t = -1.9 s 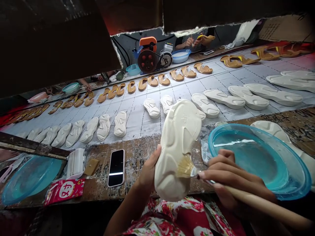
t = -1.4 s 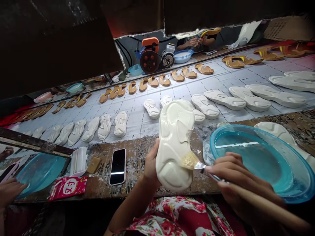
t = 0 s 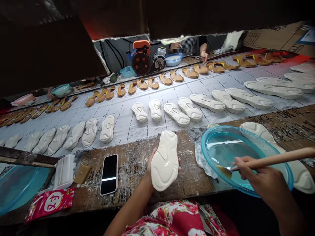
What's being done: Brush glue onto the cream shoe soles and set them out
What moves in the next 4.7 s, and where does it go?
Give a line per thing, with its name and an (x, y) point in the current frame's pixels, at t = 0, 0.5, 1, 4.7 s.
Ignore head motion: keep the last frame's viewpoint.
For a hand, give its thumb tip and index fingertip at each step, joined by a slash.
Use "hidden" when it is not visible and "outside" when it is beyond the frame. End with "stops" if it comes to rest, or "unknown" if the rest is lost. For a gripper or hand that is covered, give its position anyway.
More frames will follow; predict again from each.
wooden-handled glue brush: (266, 162) (216, 184) (204, 177) hidden
cream shoe sole: (165, 161) (174, 154) (161, 151) (106, 117)
cream shoe sole: (139, 111) (139, 111) (139, 111) (178, 153)
left hand: (157, 147)/(176, 149) (169, 138)/(191, 141) (166, 138)/(181, 139) (166, 145)/(181, 153)
right hand: (235, 158)/(235, 167) (196, 174)/(188, 171) (207, 177)/(199, 174) unknown

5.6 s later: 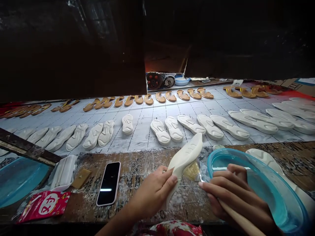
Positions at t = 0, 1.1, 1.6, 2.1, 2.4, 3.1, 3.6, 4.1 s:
wooden-handled glue brush: (226, 208) (246, 192) (243, 221) (226, 228) (199, 216) (259, 185) (252, 202) (236, 217)
cream shoe sole: (184, 161) (184, 171) (177, 166) (166, 154) (168, 150) (175, 181) (182, 170) (180, 171)
left hand: (176, 175)/(180, 184) (171, 162)/(189, 172) (163, 157)/(185, 161) (156, 150)/(173, 147) (157, 151)/(168, 145) (166, 165)/(175, 158) (177, 154)/(192, 155) (174, 150)/(189, 148)
right hand: (210, 190)/(204, 187) (208, 170)/(203, 165) (217, 199)/(208, 197) (207, 209)/(198, 203) (197, 199)/(182, 188) (231, 179)/(235, 189) (226, 188)/(220, 186) (203, 197)/(198, 199)

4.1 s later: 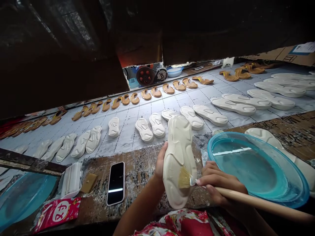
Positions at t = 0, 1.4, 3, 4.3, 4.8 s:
wooden-handled glue brush: (236, 196) (231, 204) (232, 187) hidden hidden
cream shoe sole: (179, 161) hidden (108, 136) (114, 129) (112, 136)
right hand: (204, 183)/(199, 185) (207, 197)/(198, 189) (213, 179)/(208, 176) unknown

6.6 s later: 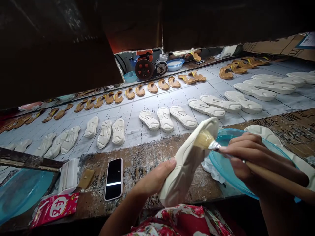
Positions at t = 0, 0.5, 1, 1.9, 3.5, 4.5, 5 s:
wooden-handled glue brush: (253, 168) (224, 195) (229, 185) (231, 190) (254, 174) (229, 193) (201, 206)
cream shoe sole: (187, 163) (183, 157) (178, 152) (170, 147) (174, 154) (180, 144) (156, 144)
left hand: (176, 158)/(189, 176) (173, 153)/(188, 167) (166, 147)/(185, 156) (156, 143)/(179, 142) (165, 144)/(184, 147) (175, 149)/(186, 144) (143, 138)/(157, 128)
right hand: (231, 157)/(224, 154) (212, 192)/(204, 188) (219, 183)/(211, 178) (218, 185)/(207, 179) (234, 169)/(229, 169) (216, 184)/(206, 184) (197, 207)/(185, 203)

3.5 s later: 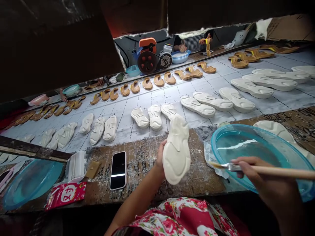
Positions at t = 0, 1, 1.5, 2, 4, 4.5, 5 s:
wooden-handled glue brush: (261, 170) (235, 189) (203, 200) (228, 209) hidden (228, 178) (263, 185)
cream shoe sole: (177, 149) (185, 138) (159, 138) (169, 145) (106, 129) stops
cream shoe sole: (155, 116) (155, 116) (155, 116) (155, 116) (141, 119) (162, 128) (177, 136)
left hand: (168, 139)/(187, 142) (178, 144)/(189, 139) (145, 132)/(160, 122) (167, 130)/(187, 131) (137, 121)/(136, 122) (161, 134)/(162, 128) (174, 142)/(181, 133)
right hand: (240, 165)/(234, 165) (220, 179)/(210, 179) (199, 201)/(187, 196) (219, 195)/(209, 196) unknown

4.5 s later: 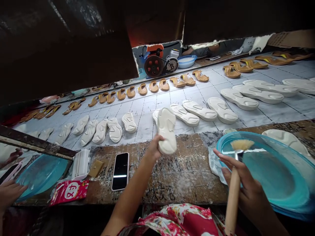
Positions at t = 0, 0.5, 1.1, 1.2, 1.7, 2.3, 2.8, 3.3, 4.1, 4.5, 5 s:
wooden-handled glue brush: (234, 187) (273, 197) (299, 178) (289, 183) (282, 165) (232, 197) (253, 182) (262, 199) (250, 203) (275, 190) (295, 174)
cream shoe sole: (166, 131) (182, 140) (184, 151) (188, 154) (203, 165) (192, 152) (194, 152) (189, 150) (180, 143) (170, 141) (172, 165)
left hand: (165, 137)/(166, 131) (179, 146)/(186, 137) (173, 146)/(189, 151) (177, 147)/(192, 156) (182, 157)/(198, 173) (181, 154)/(194, 163) (175, 146)/(195, 154) (171, 146)/(187, 143) (166, 140)/(179, 133) (161, 142)/(174, 140) (163, 149)/(181, 152)
right hand: (222, 172)/(217, 156) (247, 181)/(238, 164) (253, 172)/(250, 176) (253, 173)/(244, 173) (256, 156)/(247, 146) (218, 192)/(207, 184) (231, 174)/(223, 164) (225, 181)/(215, 177) (219, 187)/(210, 180) (238, 179)/(232, 178) (255, 170)/(253, 174)

